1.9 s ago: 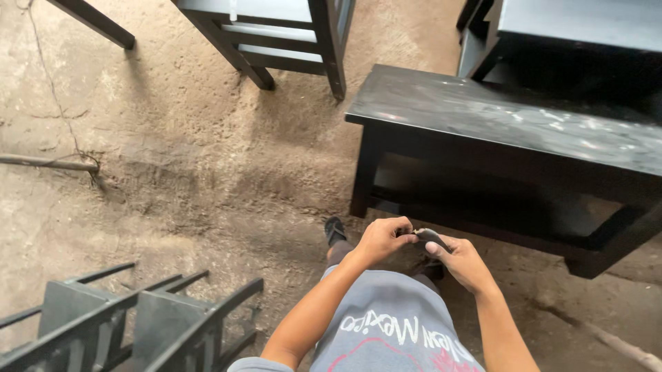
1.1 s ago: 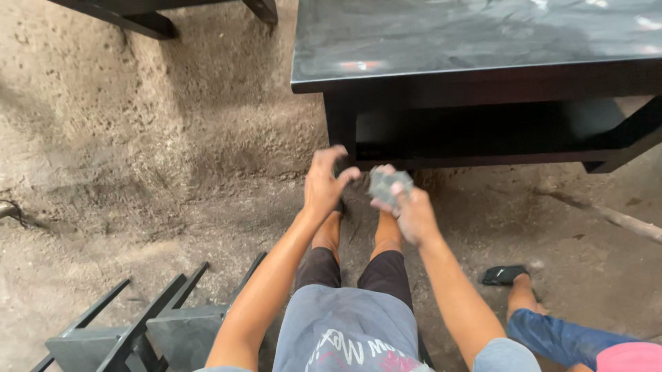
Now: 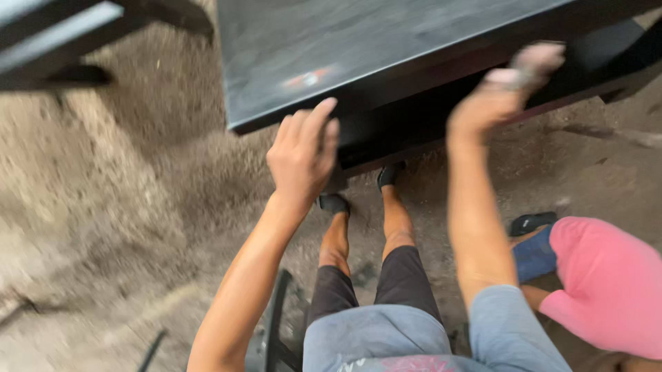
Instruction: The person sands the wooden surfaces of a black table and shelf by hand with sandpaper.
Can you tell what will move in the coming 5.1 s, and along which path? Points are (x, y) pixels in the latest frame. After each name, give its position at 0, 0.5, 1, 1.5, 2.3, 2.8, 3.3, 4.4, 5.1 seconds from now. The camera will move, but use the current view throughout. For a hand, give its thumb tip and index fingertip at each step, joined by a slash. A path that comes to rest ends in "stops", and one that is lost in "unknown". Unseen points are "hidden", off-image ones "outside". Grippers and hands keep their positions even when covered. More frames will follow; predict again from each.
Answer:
folded gray sandpaper: (530, 70) (567, 72) hidden hidden hidden outside outside (277, 176) (300, 142)
left hand: (330, 124)/(327, 105) (489, 92)/(497, 45) (599, 72)/(641, 24) (598, 71)/(635, 29) (611, 58)/(646, 20) (588, 66)/(623, 27) (585, 71)/(626, 27) (215, 259)/(203, 248) (219, 236)/(199, 221)
right hand: (486, 74)/(513, 54) (546, 78)/(567, 61) outside outside outside outside outside (274, 202)/(283, 158) (292, 147)/(286, 123)

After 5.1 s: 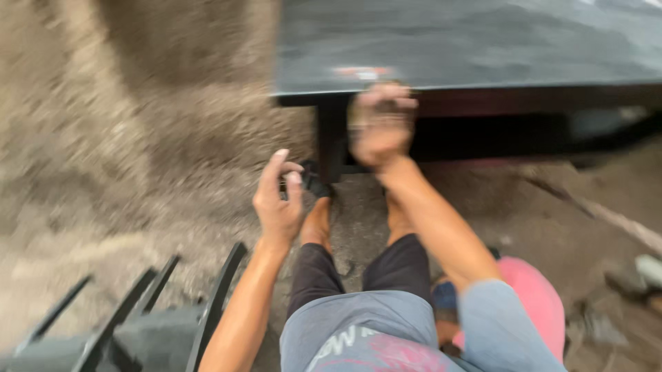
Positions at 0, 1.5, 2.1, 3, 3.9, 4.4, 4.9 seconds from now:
folded gray sandpaper: (379, 103) (519, 198) (499, 258) (409, 358) outside outside outside
left hand: (293, 173)/(280, 150) outside (388, 293)/(383, 284) (395, 364)/(396, 349) outside/(397, 358) outside outside
right hand: (366, 106)/(373, 78) (519, 212)/(524, 191) (506, 268)/(498, 268) (382, 362)/(387, 337) outside outside/(440, 369) outside

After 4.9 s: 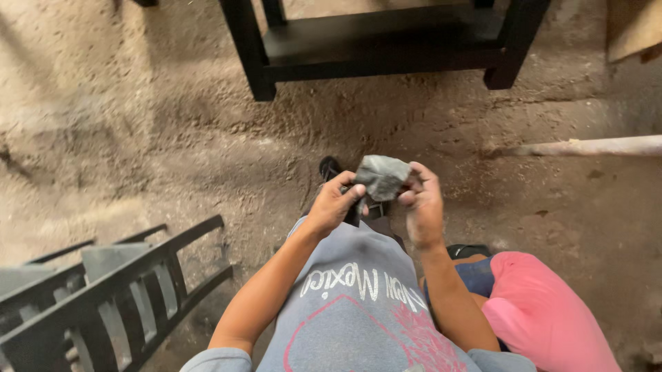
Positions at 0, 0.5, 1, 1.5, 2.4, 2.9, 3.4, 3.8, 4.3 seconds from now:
folded gray sandpaper: (383, 177) (384, 204) (429, 216) (521, 181) (567, 74) (581, 71) (561, 75) (574, 68) (565, 61)
left hand: (367, 192)/(373, 189) (385, 210)/(389, 188) (421, 202)/(414, 208) (520, 175)/(507, 167) unknown
right hand: (407, 194)/(412, 173) (389, 214)/(389, 205) (436, 223)/(433, 209) (511, 194)/(508, 176) (562, 73)/(580, 69) (558, 77)/(589, 59) (540, 85)/(574, 69) (559, 80)/(587, 62) (556, 74)/(576, 55)

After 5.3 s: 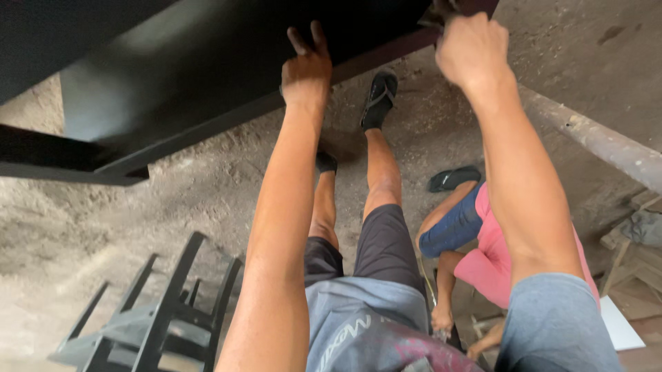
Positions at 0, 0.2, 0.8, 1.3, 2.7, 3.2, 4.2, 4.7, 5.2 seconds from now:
folded gray sandpaper: (440, 13) (450, 41) outside outside (427, 83) (469, 63) outside outside outside
left hand: (312, 66)/(311, 26) (311, 65)/(310, 25) (310, 65)/(309, 25) (312, 64)/(310, 26) (330, 91)/(328, 21) (331, 91)/(326, 18) (323, 71)/(323, 25) (318, 73)/(321, 32) (321, 82)/(324, 30)
right hand: (446, 37)/(450, 34) (447, 63)/(451, 46) (425, 19)/(440, 28) (424, 14)/(443, 26) (405, 90)/(437, 65) (458, 78)/(479, 54) outside outside (442, 5)/outside

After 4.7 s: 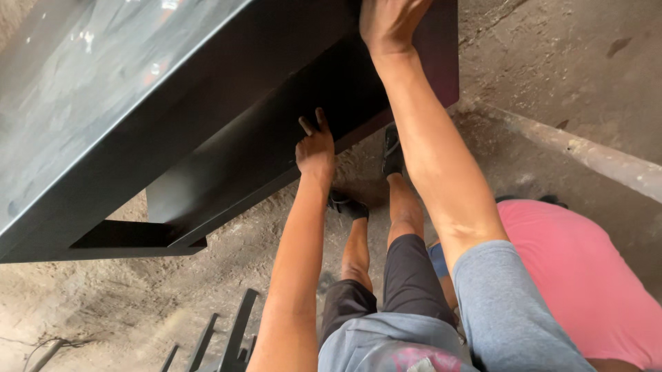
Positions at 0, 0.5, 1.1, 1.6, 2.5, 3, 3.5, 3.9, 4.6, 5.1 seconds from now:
folded gray sandpaper: (429, 41) (429, 44) (440, 39) (443, 62) (446, 96) (408, 77) (339, 43) (195, 161) (82, 192) (137, 174)
left hand: (318, 141)/(314, 109) (321, 147)/(315, 108) (319, 141)/(316, 105) (314, 142)/(311, 109) (321, 154)/(312, 108) (308, 149)/(305, 116) (312, 152)/(304, 127) (267, 226)/(252, 209) (185, 310)/(169, 298) (132, 256)/(88, 254)
right hand: (392, 8)/outside (400, 74)/(423, 51) (393, 68)/(444, 45) unknown

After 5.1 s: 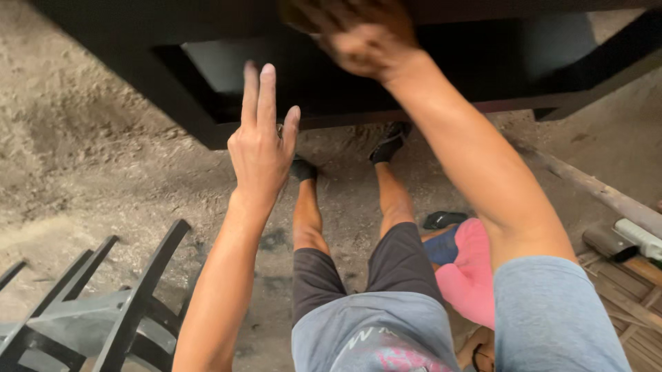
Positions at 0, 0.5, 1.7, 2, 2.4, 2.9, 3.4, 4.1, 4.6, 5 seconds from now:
folded gray sandpaper: (310, 14) hidden (159, 19) (86, 40) (362, 28) (651, 42) (566, 31) (453, 17) (238, 47) (257, 71)
left hand: (293, 107)/(269, 70) (368, 83)/(384, 35) (173, 188)/(150, 169) (177, 163)/(148, 137) (269, 68)/(264, 28) outside outside (444, 74)/(487, 56) (180, 165)/(169, 153) (250, 99)/(195, 44)
right hand: (324, 34)/(305, 3) outside (176, 74)/(147, 31) (147, 38)/(82, 11) (352, 51)/(357, 13) (610, 50)/(658, 17) outside (428, 47)/(443, 5) (242, 63)/(220, 35) (272, 81)/(244, 62)

